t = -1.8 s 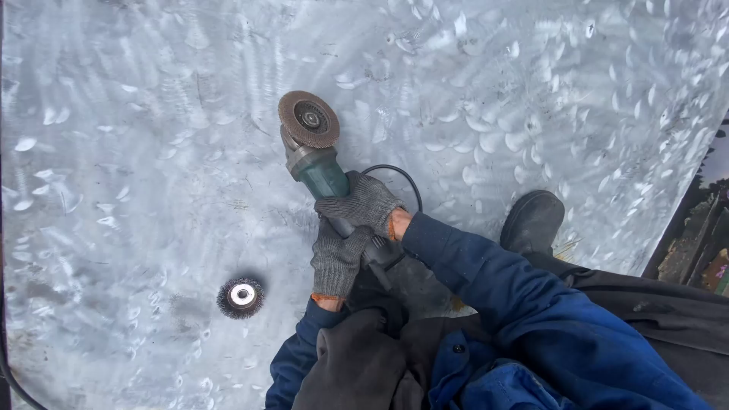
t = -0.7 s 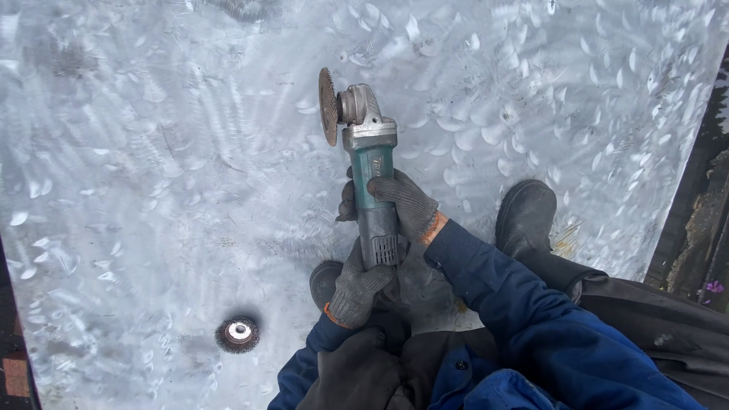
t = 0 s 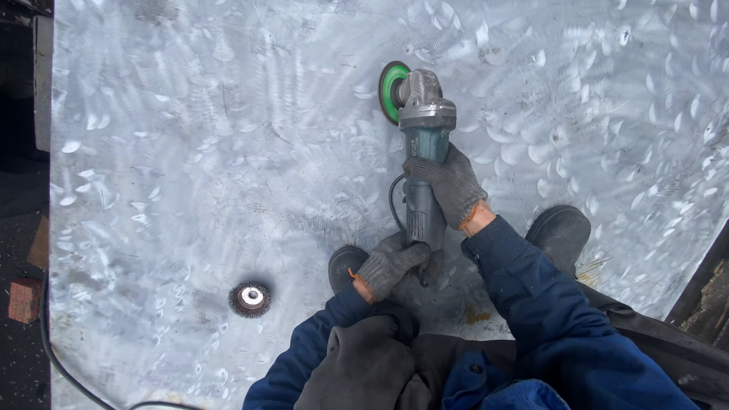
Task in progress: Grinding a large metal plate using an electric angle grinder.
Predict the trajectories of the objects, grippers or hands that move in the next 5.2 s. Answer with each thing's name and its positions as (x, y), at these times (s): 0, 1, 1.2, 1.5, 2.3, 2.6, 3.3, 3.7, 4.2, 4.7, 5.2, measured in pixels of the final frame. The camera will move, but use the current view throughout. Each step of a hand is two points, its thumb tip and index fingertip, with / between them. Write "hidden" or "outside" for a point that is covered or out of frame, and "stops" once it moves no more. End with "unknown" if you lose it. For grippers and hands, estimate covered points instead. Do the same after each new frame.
green electric angle grinder: (426, 151) (397, 79) (347, 92) (476, 36) (424, 9) (357, 38) (348, 26) (380, 14) outside outside outside
left hand: (426, 251)/(427, 241) (279, 169)/(243, 165) (278, 170)/(242, 165) (278, 170)/(243, 166) (280, 169)/(243, 164) (282, 172)/(245, 165) (280, 167)/(245, 161) (282, 170)/(247, 165) (285, 169)/(248, 163) stops
right hand: (410, 162)/(416, 152) (375, 108)/(408, 69) (344, 127)/(364, 81) (438, 63)/(477, 43) (397, 40)/(434, 17) (342, 74)/(371, 33) (334, 60)/(363, 20) (369, 47)/(401, 7) (395, 7)/outside (347, 14)/outside (324, 6)/outside

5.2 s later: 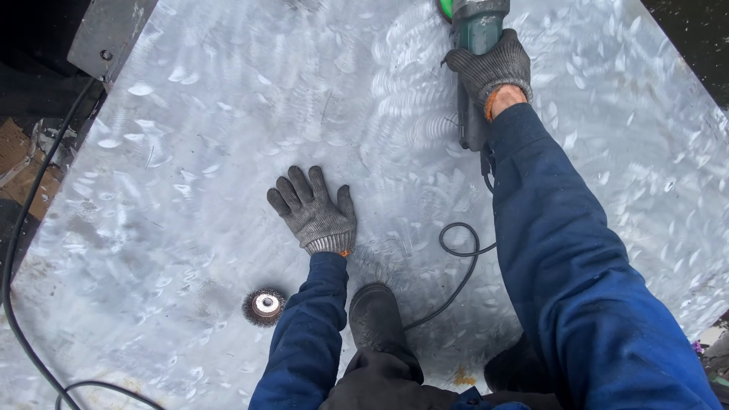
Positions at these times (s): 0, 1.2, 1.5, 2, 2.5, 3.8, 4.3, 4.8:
green electric angle grinder: (478, 40) outside outside (489, 2) outside (488, 84) (680, 149) (652, 156)
left hand: (343, 188)/(311, 168) (350, 189)/(316, 169) (352, 189)/(319, 168) (347, 188)/(312, 167) (351, 191)/(317, 172) (334, 194)/(302, 171) (317, 194)/(284, 176) (313, 192)/(281, 174)
right hand: (447, 61)/(484, 44) (411, 21)/outside outside (463, 28)/(500, 7) outside (474, 116)/(507, 84) (647, 148)/(683, 163) (625, 166)/(658, 167)

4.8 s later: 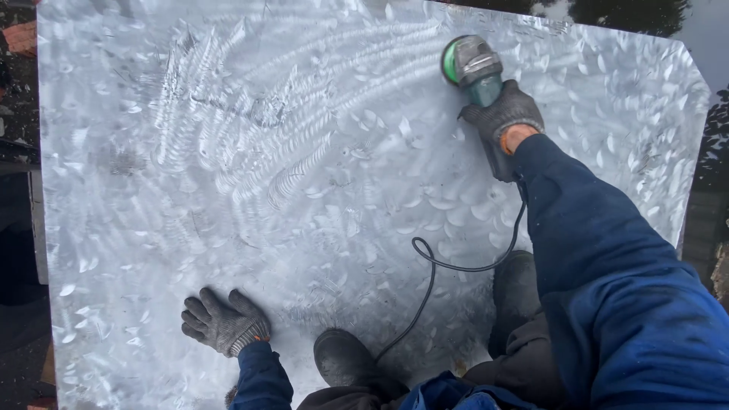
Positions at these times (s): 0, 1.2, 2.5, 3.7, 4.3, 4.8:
green electric angle grinder: (485, 91) (429, 85) (483, 29) (439, 26) (329, 37) (611, 66)
left hand: (234, 287)/(200, 289) (331, 229)/(290, 195) (318, 205)/(277, 191) (313, 203)/(276, 191) (315, 205)/(277, 192) (305, 205)/(268, 193)
right hand: (467, 114)/(501, 94) (428, 111)/(455, 77) (459, 51)/(496, 32) (419, 52)/(453, 28) (320, 66)/(349, 27) (581, 77)/(617, 75)

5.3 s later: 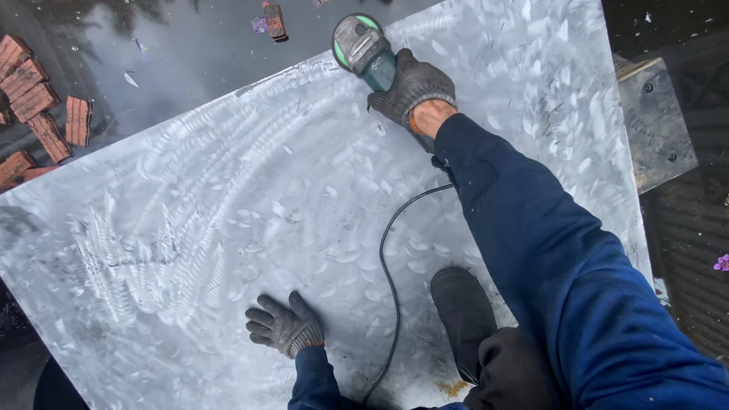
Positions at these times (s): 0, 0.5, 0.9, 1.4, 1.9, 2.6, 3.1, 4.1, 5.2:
green electric angle grinder: (380, 72) (470, 67) (482, 79) (374, 123) (495, 41) (586, 55) (414, 133) (510, 72) (285, 232)
right hand: (371, 106)/(399, 66) (453, 95)/(493, 59) (464, 108)/(501, 74) (379, 147)/(400, 105) (471, 66)/(516, 33) (547, 73)/(594, 51) (409, 164)/(431, 127) (473, 97)/(519, 72) (296, 246)/(303, 205)

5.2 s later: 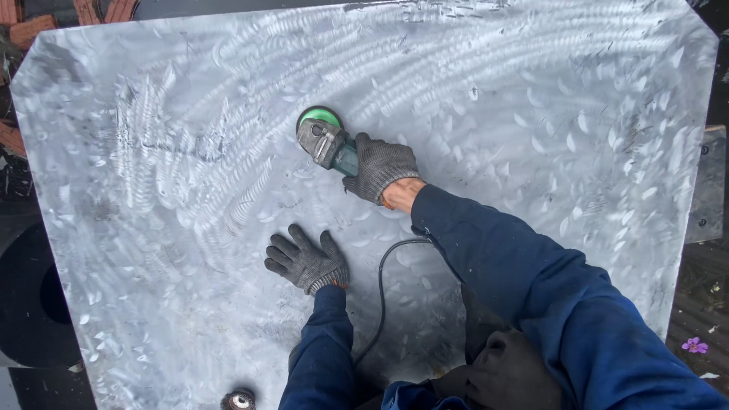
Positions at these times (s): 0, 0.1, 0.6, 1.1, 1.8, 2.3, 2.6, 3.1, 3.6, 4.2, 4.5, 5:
green electric angle grinder: (346, 159) (363, 137) (358, 139) (471, 78) (402, 105) (373, 102) (313, 150) (308, 138) (325, 182) (356, 173) (359, 162) (350, 157)
left hand: (326, 232)/(289, 225) (325, 227)/(289, 221) (327, 231)/(292, 226) (328, 233)/(292, 228) (329, 234)/(295, 229) (328, 236)/(293, 228) (330, 237)/(295, 230) (333, 236)/(298, 230) (332, 235)/(297, 230) (331, 235)/(298, 230) (377, 266)/(350, 245) (389, 279)/(373, 254)
right hand: (353, 176)/(372, 138) (357, 167)/(379, 129) (355, 167)/(377, 128) (436, 100)/(479, 78) (379, 133)/(412, 100) (357, 128)/(384, 96) (313, 178)/(325, 135) (310, 167)/(319, 121) (332, 212)/(337, 168) (355, 203)/(368, 160) (354, 189)/(370, 152) (347, 184)/(359, 146)

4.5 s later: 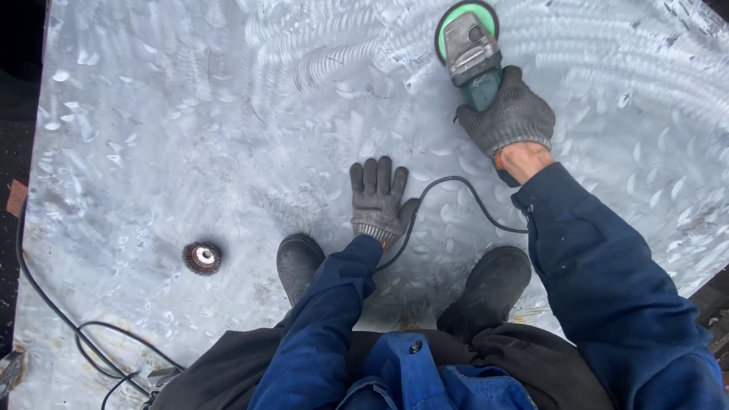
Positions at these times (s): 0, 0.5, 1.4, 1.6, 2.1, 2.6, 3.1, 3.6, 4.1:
green electric angle grinder: (483, 90) (480, 79) (410, 101) (460, 31) (430, 39) (396, 42) (344, 128) (313, 160) (312, 125)
left hand: (417, 203)/(400, 168) (419, 221)/(418, 190) (418, 225)/(420, 192) (420, 225)/(419, 192) (416, 227)/(418, 193) (412, 225)/(415, 193) (417, 223)/(416, 194) (420, 215)/(409, 190) (418, 229)/(414, 204)
right hand: (459, 115)/(498, 87) (455, 104)/(496, 73) (395, 129)/(425, 90) (437, 59)/(483, 23) (406, 68)/(444, 36) (383, 72)/(417, 31) (343, 155)/(356, 112) (319, 177)/(329, 134) (314, 152)/(327, 103)

